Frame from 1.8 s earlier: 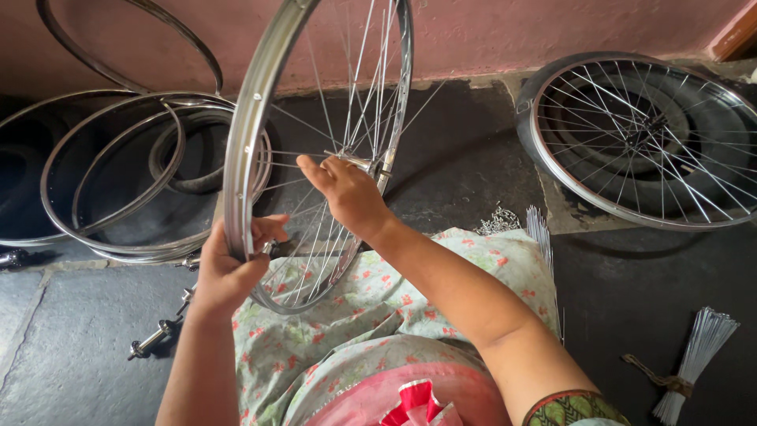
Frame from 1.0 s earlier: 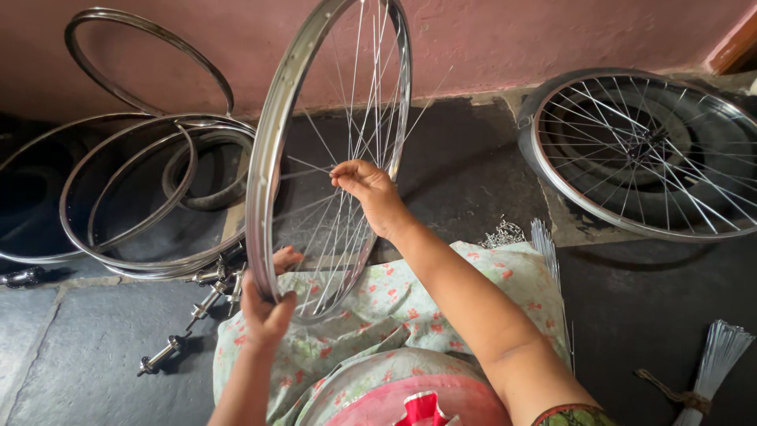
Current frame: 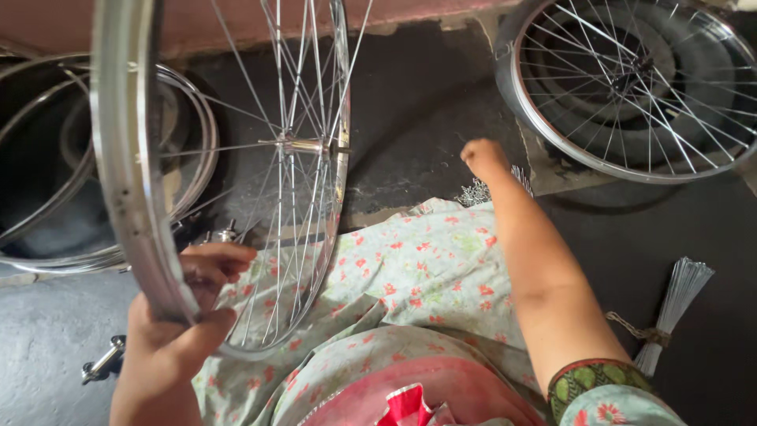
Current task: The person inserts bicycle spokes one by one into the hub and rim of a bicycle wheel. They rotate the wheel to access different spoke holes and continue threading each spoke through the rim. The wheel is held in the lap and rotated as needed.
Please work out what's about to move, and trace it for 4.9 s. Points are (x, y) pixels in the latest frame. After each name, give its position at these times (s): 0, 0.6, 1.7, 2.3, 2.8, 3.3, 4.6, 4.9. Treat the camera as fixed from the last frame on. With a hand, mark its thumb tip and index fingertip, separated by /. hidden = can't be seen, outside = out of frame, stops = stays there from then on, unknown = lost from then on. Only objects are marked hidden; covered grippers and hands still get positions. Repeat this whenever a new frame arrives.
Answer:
partly spoked silver bicycle wheel: (266, 144) (264, 141) (287, 132) (292, 134) (299, 131) (307, 126) (312, 120) (314, 121)
left hand: (227, 322)/(215, 282) (206, 353)/(191, 321) (365, 208)/(349, 189) (360, 185)/(365, 185) (366, 190)/(376, 189) (375, 180)/(387, 175) (391, 169)/(399, 159) (390, 180)/(399, 165)
right hand: (466, 160)/(461, 157) (470, 188)/(466, 186) (367, 321)/(363, 312) (380, 290)/(378, 278) (389, 293)/(388, 282) (442, 206)/(443, 195) (411, 185)/(407, 175) (415, 195)/(403, 183)

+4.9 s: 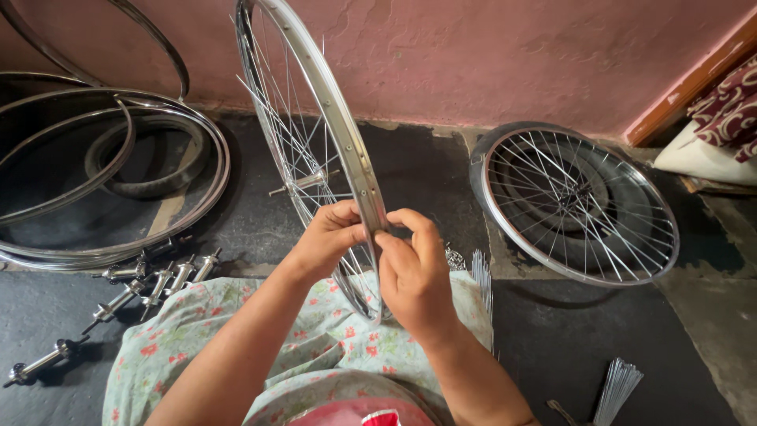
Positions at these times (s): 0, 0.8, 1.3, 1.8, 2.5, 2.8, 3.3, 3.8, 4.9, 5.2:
partly spoked silver bicycle wheel: (317, 172) (318, 171) (317, 175) (315, 176) (305, 172) (263, 181) (241, 174) (269, 168) (287, 172) (288, 177)
left hand: (368, 232)/(378, 222) (368, 254)/(377, 247) (362, 250)/(370, 255) (361, 248)/(371, 255) (349, 244)/(359, 250) (285, 290)/(230, 245) (140, 290)/(112, 225) (196, 286)/(188, 232) (230, 316)/(219, 281) (254, 328)/(235, 309)
right hand: (387, 243)/(378, 230) (390, 265)/(409, 254) (383, 275)/(424, 260) (383, 278)/(420, 263) (379, 284)/(416, 267) (310, 340)/(309, 337) (324, 177)/(344, 146) (289, 204)/(262, 183) (282, 194)/(277, 192) (291, 200)/(291, 195)

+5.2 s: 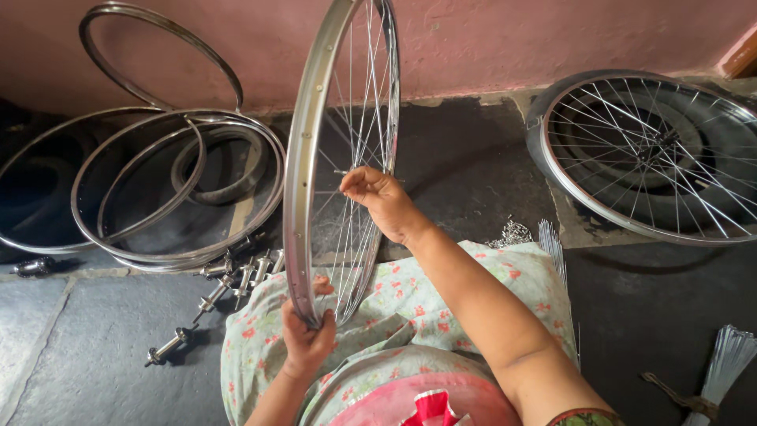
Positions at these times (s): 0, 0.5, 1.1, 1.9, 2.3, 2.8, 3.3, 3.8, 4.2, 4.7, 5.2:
partly spoked silver bicycle wheel: (343, 168) (341, 172) (330, 178) (317, 175) (308, 177) (319, 170) (375, 163) (343, 176) (339, 173) (350, 168) (344, 172)
left hand: (328, 311)/(311, 295) (315, 247)/(320, 209) (289, 342)/(272, 326) (264, 346)/(253, 311) (255, 348)/(244, 316) (280, 319)/(280, 287) (399, 251)/(395, 233) (425, 249)/(410, 233) (391, 230)/(398, 221) (409, 219)/(412, 222) (402, 227)/(407, 226)
right hand: (348, 190)/(347, 185) (332, 209)/(335, 202) (517, 239)/(515, 233) (514, 237)/(510, 236) (514, 240)/(510, 239) (477, 216)/(474, 217) (433, 312)/(429, 305) (406, 322)/(403, 318) (419, 316)/(416, 309) (424, 316)/(420, 308) (439, 311)/(434, 306)

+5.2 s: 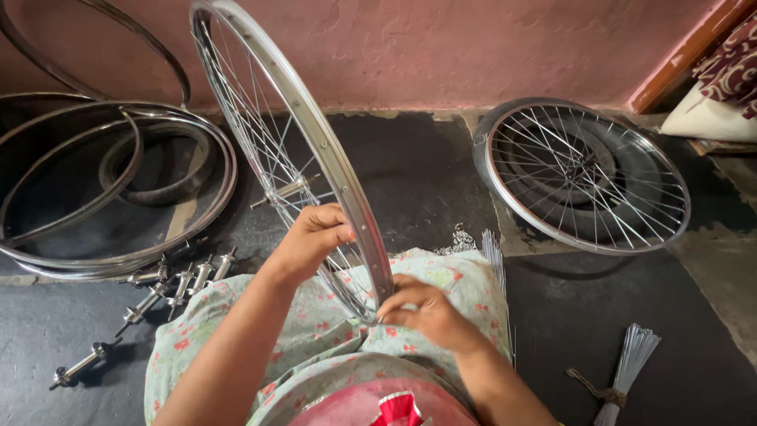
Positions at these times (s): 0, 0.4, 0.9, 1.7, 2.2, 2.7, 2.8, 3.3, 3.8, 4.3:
left hand: (353, 233)/(359, 232) (358, 230)/(366, 221) (361, 226)/(368, 217) (354, 227)/(362, 222) (357, 231)/(367, 230) (355, 234)/(365, 233) (355, 233)/(365, 233) (349, 225)/(355, 222) (348, 239)/(353, 236) (357, 245)/(360, 243)
right hand: (388, 316)/(384, 311) (401, 240)/(404, 228) (374, 231)/(370, 222) (365, 242)/(360, 233) (382, 254)/(373, 240) (384, 265)/(394, 251) (383, 264)/(389, 248) (372, 246)/(365, 229) (364, 252)/(363, 239) (370, 252)/(371, 244)

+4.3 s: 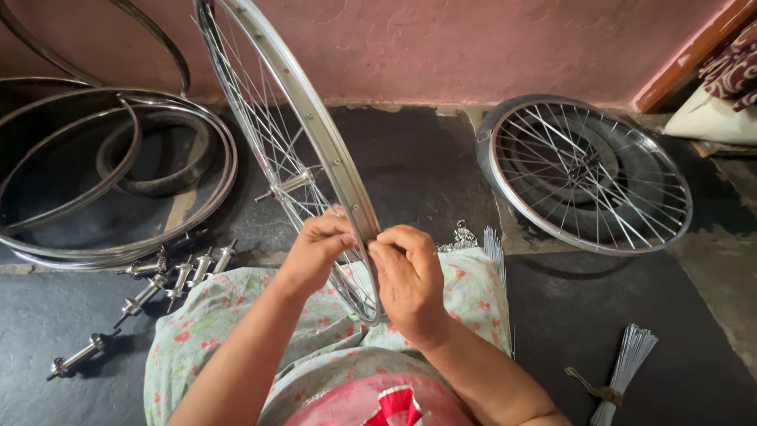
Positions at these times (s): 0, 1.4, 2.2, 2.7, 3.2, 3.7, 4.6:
partly spoked silver bicycle wheel: (298, 169) (300, 169) (297, 170) (261, 164) (261, 157) (266, 161) (261, 165)
left hand: (359, 240)/(362, 238) (360, 240)/(371, 237) (321, 239)/(337, 217) (213, 261)/(205, 227) (211, 269)/(208, 234) (238, 298)/(230, 273) (203, 258)/(207, 198)
right hand: (373, 248)/(374, 241) (384, 282)/(390, 252) (340, 306)/(359, 258) (320, 212)/(312, 188) (268, 177)/(270, 151) (279, 181)/(278, 175) (338, 194)/(333, 176)

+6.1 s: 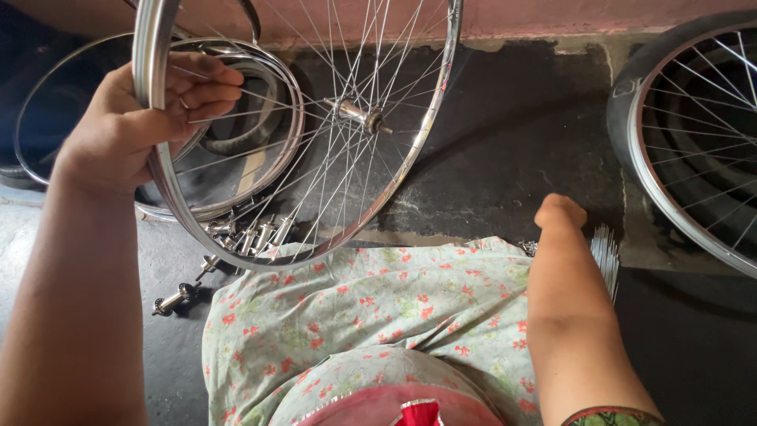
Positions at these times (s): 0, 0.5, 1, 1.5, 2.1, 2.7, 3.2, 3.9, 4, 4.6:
partly spoked silver bicycle wheel: (325, 106) (343, 103) (338, 97) (342, 99) (345, 99) (340, 101) (339, 125) (383, 149) (380, 151) (365, 155)
left hand: (181, 133)/(214, 69) (202, 126)/(235, 68) (191, 104)/(223, 39) (191, 108)/(234, 49) (199, 127)/(233, 63) (224, 178)/(247, 116) (322, 204)/(328, 156) (413, 229)/(426, 221) (411, 227)/(427, 221) (404, 225)/(410, 227)
right hand: (545, 213)/(548, 206) (518, 182)/(515, 178) (503, 185)/(504, 181) (503, 187)/(503, 182) (497, 188)/(498, 183) (487, 189)/(493, 186) (409, 271)/(409, 265) (400, 338)/(397, 330) (398, 339)/(395, 330) (401, 343)/(400, 335)

